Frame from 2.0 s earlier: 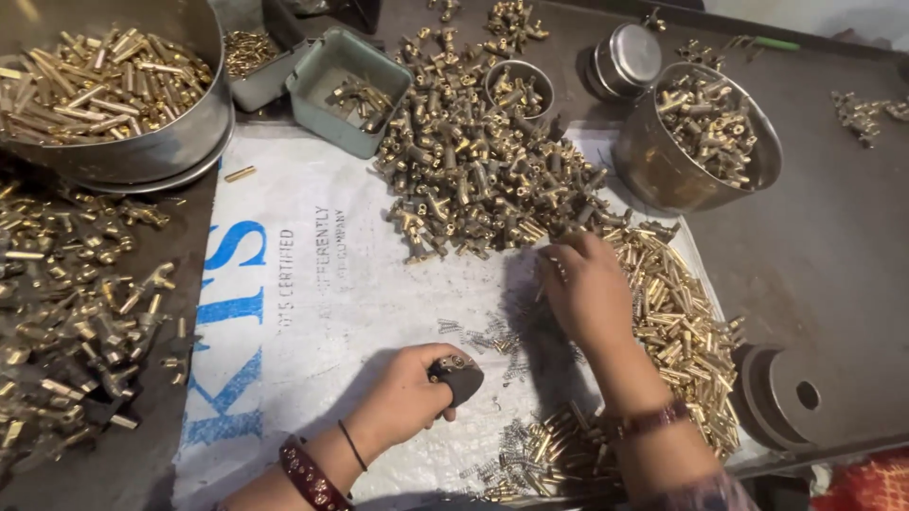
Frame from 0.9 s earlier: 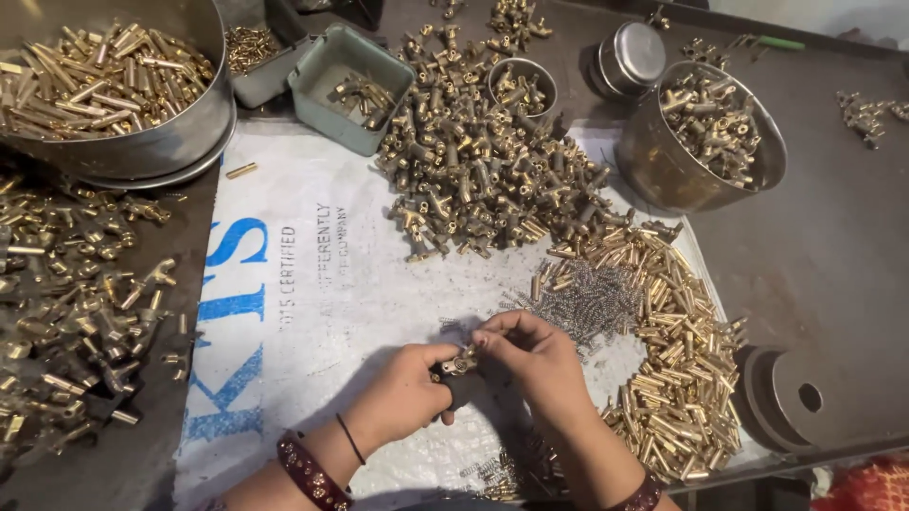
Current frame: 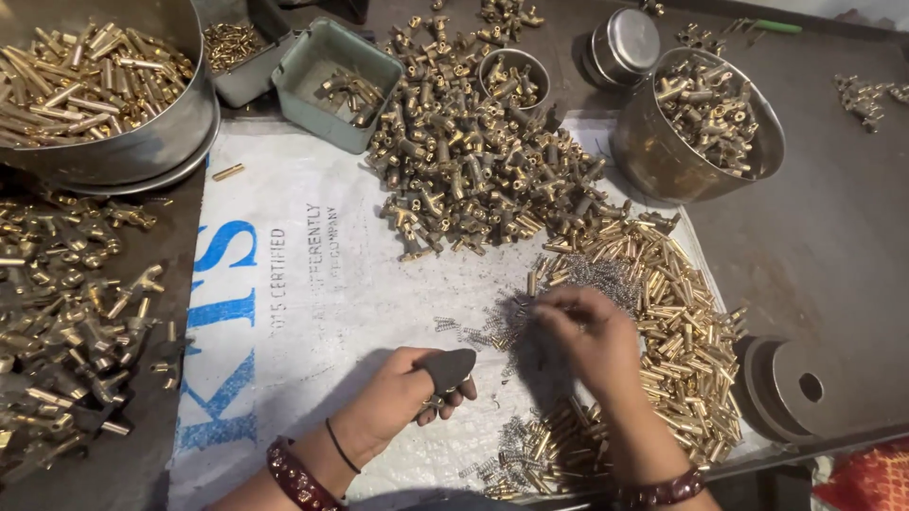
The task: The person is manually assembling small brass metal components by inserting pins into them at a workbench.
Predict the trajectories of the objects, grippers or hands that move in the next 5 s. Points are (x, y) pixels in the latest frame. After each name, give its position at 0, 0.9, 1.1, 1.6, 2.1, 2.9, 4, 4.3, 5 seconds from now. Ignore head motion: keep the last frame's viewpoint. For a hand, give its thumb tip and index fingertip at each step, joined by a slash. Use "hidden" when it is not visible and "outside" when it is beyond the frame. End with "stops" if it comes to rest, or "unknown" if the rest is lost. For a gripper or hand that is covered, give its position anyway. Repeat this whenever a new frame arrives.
handful of brass fittings: (435, 400) (426, 380) (426, 384) (432, 396) (422, 390) (440, 366) (447, 362) (451, 362) (442, 384)
left hand: (460, 367)/(470, 397) (424, 340)/(446, 364) (428, 344)/(442, 365) (454, 350)/(466, 387) (436, 345)/(455, 364) (456, 382)/(467, 363) (461, 383)/(473, 366) (465, 377)/(477, 358) (457, 399)/(466, 389)
right hand: (527, 326)/(527, 314) (457, 372)/(457, 358) (458, 376)/(451, 357) (568, 231)/(580, 208) (555, 240)/(572, 221) (521, 302)/(524, 291) (485, 346)/(482, 333) (531, 286)/(535, 274) (472, 366)/(480, 355)

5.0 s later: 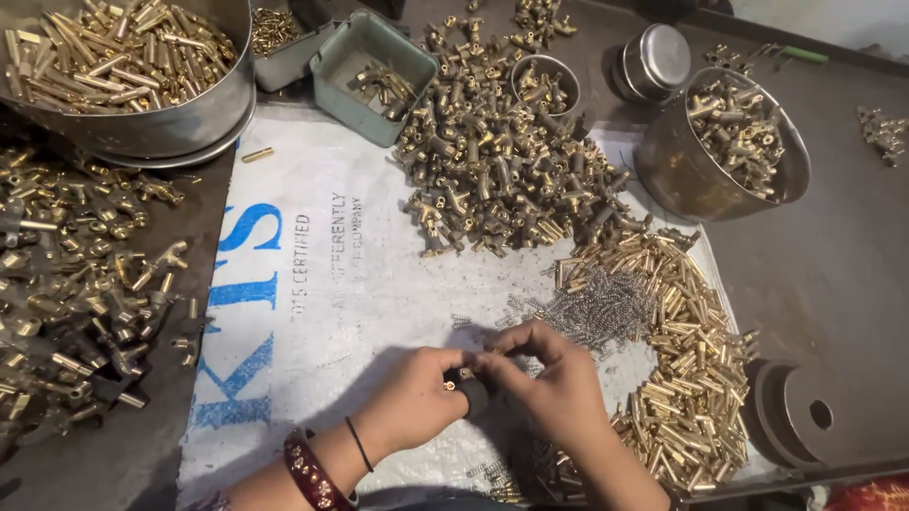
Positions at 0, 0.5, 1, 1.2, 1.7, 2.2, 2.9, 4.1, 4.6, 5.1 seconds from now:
handful of brass fittings: (459, 378) (443, 418) (451, 394) (453, 389) (448, 381) (450, 390) (451, 407) (444, 396) (436, 370) (453, 362)
brass T-shaped fitting: hidden hidden hidden hidden hidden hidden hidden (508, 293) (447, 300) (480, 348)
left hand: (474, 394)/(483, 385) (484, 381)/(491, 400) (473, 344)/(484, 382) (473, 341)/(488, 376) (460, 327)/(477, 372) (459, 333)/(477, 382) (463, 358)/(482, 379) (466, 342)/(487, 328) (438, 330)/(460, 308) (480, 374)/(489, 338)
right hand: (490, 362)/(498, 352) (495, 399)/(494, 380) (578, 415)/(576, 394) (557, 442)/(548, 417) (560, 425)/(562, 409) (549, 421)/(559, 404) (489, 397)/(494, 379) (538, 278)/(530, 269) (483, 339)/(488, 325) (502, 355)/(506, 340)

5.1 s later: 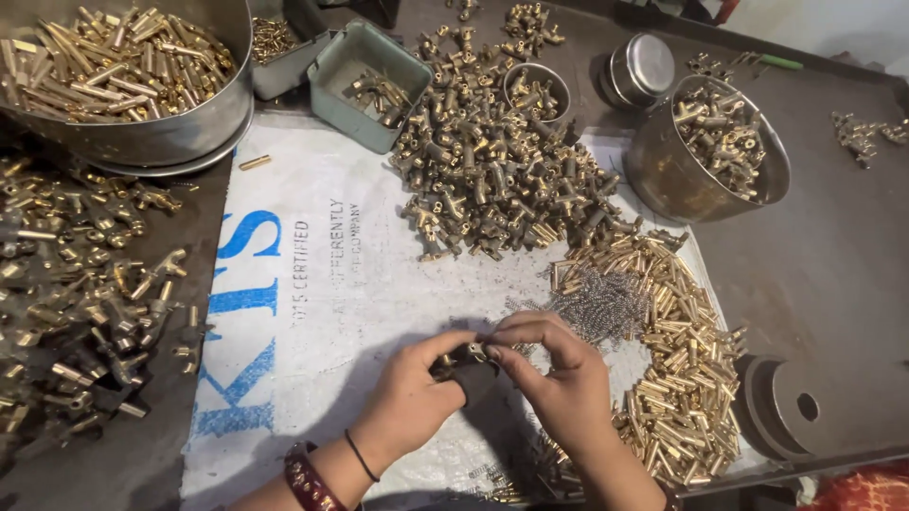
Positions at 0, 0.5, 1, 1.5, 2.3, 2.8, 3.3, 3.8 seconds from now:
handful of brass fittings: (447, 365) (459, 363) (464, 380) (472, 390) (451, 427) (446, 399) (439, 399) (436, 408)
brass T-shaped fitting: (473, 351) (466, 359) (468, 373) (475, 386) hidden hidden hidden hidden
left hand: (474, 377)/(482, 341) (472, 382)/(481, 367) (473, 399)/(498, 378) (487, 411)/(494, 389) (478, 378)/(494, 391) (458, 347)/(471, 381) (450, 335)/(463, 377) (447, 356)/(467, 368)
right hand: (496, 357)/(499, 342) (548, 279)/(554, 267) (505, 361)/(499, 342) (499, 380)/(499, 372) (487, 405)/(484, 363) (566, 407)/(570, 385) (551, 396)/(556, 375) (472, 394)/(476, 375)

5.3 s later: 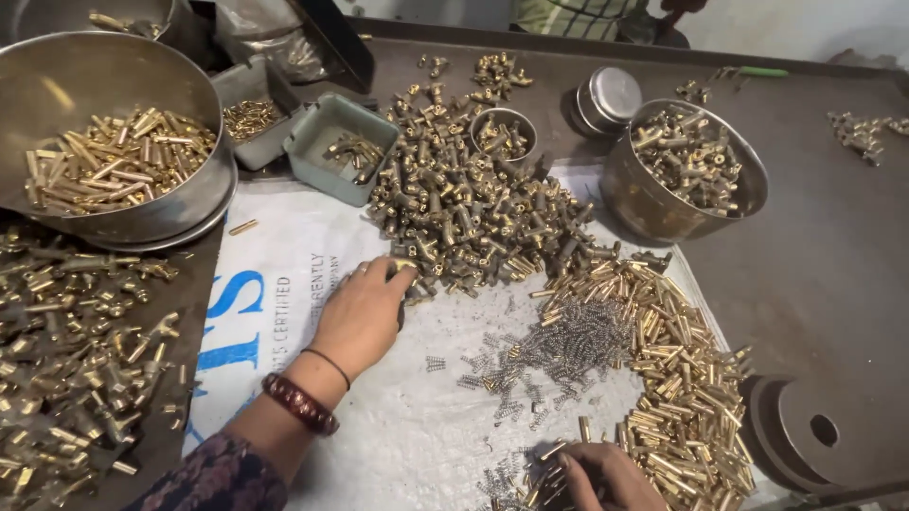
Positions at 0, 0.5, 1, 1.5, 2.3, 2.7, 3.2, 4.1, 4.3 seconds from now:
handful of brass fittings: (403, 267) (390, 294) (257, 433) (482, 436) (464, 437) (463, 435) (460, 433) (449, 455) (450, 444)
left hand: (387, 303)/(411, 277) (383, 317)/(403, 289) (255, 456)/(287, 416) (484, 460)/(505, 445) (463, 466)/(482, 444) (463, 459)/(483, 447) (459, 458)/(484, 439) (466, 417)/(470, 453) (458, 406)/(468, 447)
right hand: (568, 456)/(572, 451) (567, 458)/(571, 448) (439, 369)/(433, 346) (548, 411)/(548, 383) (489, 446)/(487, 435) (573, 429)/(585, 412) (487, 422)/(484, 410) (657, 377)/(655, 368) (575, 447)/(569, 425)

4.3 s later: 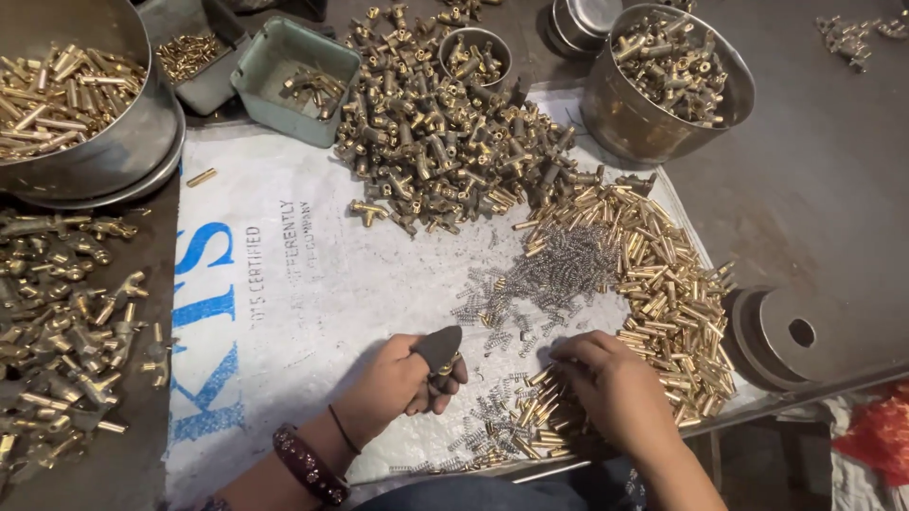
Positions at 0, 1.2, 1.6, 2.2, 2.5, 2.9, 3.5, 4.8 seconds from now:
handful of brass fittings: (440, 378) (424, 369) (436, 372) (423, 370) (425, 358) (409, 338) (424, 351) (433, 363)
left hand: (446, 341)/(458, 380) (421, 319)/(438, 360) (426, 340)/(445, 352) (428, 332)/(444, 358) (418, 334)/(441, 348) (433, 353)/(440, 324) (431, 369)/(445, 356) (440, 383)/(456, 365)
right hand: (563, 371)/(557, 351) (444, 364)/(446, 348) (450, 366)/(452, 349) (474, 332)/(478, 325) (504, 229)/(504, 207) (494, 264)/(490, 250) (455, 307)/(449, 286) (461, 349)/(460, 330)

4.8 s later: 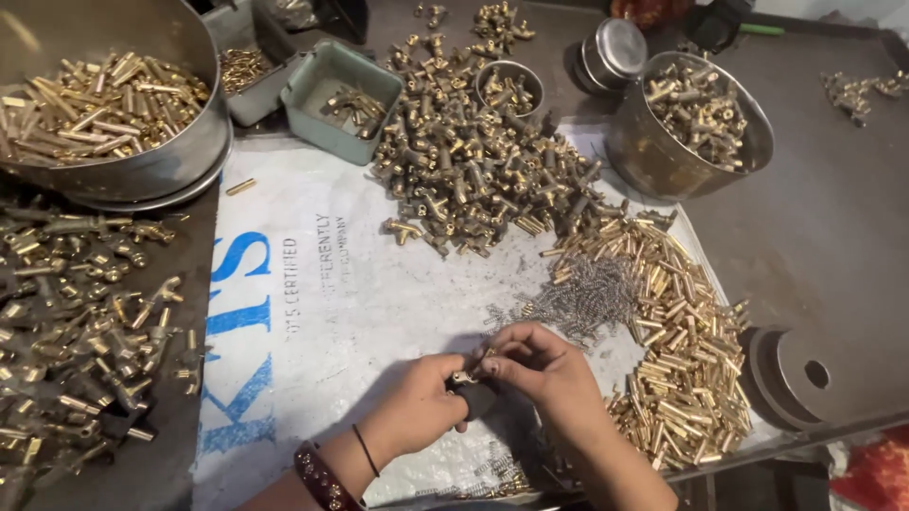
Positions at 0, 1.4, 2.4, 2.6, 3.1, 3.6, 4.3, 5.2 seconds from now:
handful of brass fittings: (463, 379) (450, 382) (444, 398) (441, 390) (421, 347) (449, 348) (458, 389) (471, 383)
left hand: (471, 399)/(485, 382) (451, 338)/(468, 378) (462, 355)/(468, 394) (461, 348)/(469, 377) (432, 337)/(450, 327) (457, 370)/(478, 357) (475, 406)/(477, 387) (480, 404)/(485, 377)
right hand: (493, 366)/(491, 347) (558, 353)/(555, 340) (554, 247)/(559, 230) (566, 237)/(587, 234) (522, 262)/(531, 253) (512, 329)/(501, 315) (482, 386)/(486, 373) (510, 370)/(499, 360)

